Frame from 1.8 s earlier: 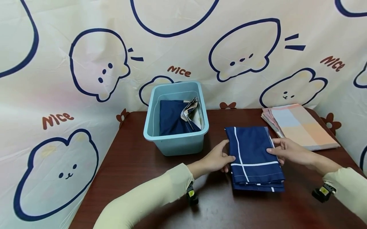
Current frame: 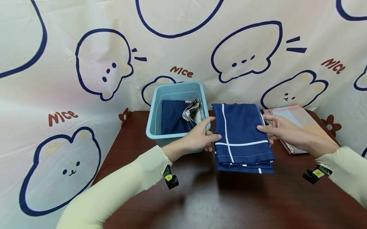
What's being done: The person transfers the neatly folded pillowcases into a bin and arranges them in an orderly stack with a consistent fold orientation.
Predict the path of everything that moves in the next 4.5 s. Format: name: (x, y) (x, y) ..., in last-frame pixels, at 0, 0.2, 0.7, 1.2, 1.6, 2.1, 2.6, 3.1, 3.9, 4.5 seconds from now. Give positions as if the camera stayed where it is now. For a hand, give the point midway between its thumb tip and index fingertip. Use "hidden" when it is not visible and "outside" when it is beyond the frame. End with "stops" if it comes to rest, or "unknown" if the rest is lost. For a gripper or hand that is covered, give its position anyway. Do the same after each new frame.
folded navy pillowcase with white stripes: (241, 135) (237, 133) (227, 128) (216, 121) (208, 116) (201, 112) (197, 111) (190, 106) (182, 100) (179, 106)
left hand: (216, 125) (211, 124) (201, 119) (191, 113) (183, 108) (177, 105) (174, 103) (168, 99) (162, 95) (159, 100)
right hand: (251, 124) (247, 122) (237, 116) (226, 109) (218, 105) (211, 103) (207, 100) (201, 96) (192, 92) (189, 98)

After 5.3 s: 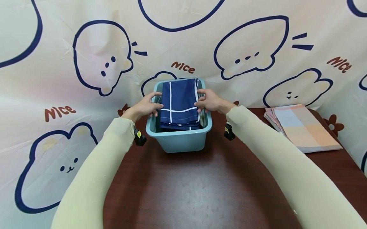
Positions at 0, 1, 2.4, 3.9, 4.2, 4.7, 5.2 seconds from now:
folded navy pillowcase with white stripes: (179, 104) (178, 114) (181, 115) (188, 113) stops
left hand: (159, 99) (161, 103) (161, 103) (185, 113) (189, 116) (197, 122) (206, 127)
right hand: (192, 97) (190, 97) (193, 98) (209, 111) (213, 114) (222, 117) (228, 120)

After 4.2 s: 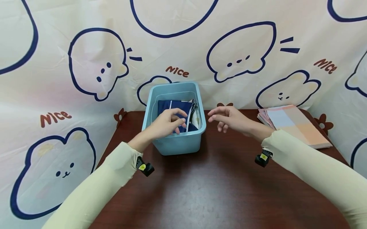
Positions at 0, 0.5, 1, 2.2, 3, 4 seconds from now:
left hand: (183, 118) (191, 124) (199, 128) (218, 141) (225, 150) (221, 150)
right hand: (206, 116) (215, 119) (221, 121) (236, 125) (243, 133) (253, 134)

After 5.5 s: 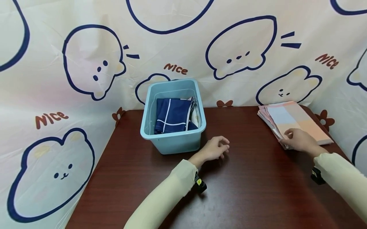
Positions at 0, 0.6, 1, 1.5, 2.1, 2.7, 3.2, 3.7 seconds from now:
folded pastel peach plaid pillowcase: (294, 123) (294, 124) (291, 129) (282, 137) (276, 143) (277, 143) (278, 143) (272, 147)
left hand: (226, 145) (227, 146) (229, 147) (231, 147) (236, 151) (244, 151) (246, 150) (243, 149)
right hand: (280, 137) (280, 140) (275, 145) (264, 154) (258, 157) (290, 136) (296, 140) (282, 147)

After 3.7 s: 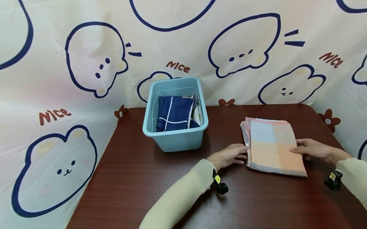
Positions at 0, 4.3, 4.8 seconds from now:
folded pastel peach plaid pillowcase: (274, 146) (264, 151) (264, 149)
left hand: (244, 147) (237, 148) (236, 146)
right hand: (284, 146) (275, 146) (274, 143)

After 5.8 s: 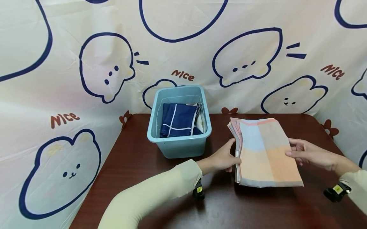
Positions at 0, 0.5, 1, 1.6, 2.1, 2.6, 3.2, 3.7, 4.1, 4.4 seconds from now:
folded pastel peach plaid pillowcase: (265, 151) (264, 147) (261, 143) (257, 138) (251, 134) (240, 130) (229, 125) (219, 122) (212, 120) (207, 119)
left hand: (235, 149) (234, 145) (231, 140) (227, 134) (219, 128) (209, 126) (200, 121) (190, 117) (185, 115) (182, 115)
right hand: (278, 147) (276, 142) (275, 140) (270, 134) (262, 128) (253, 125) (242, 119) (231, 115) (224, 112) (219, 111)

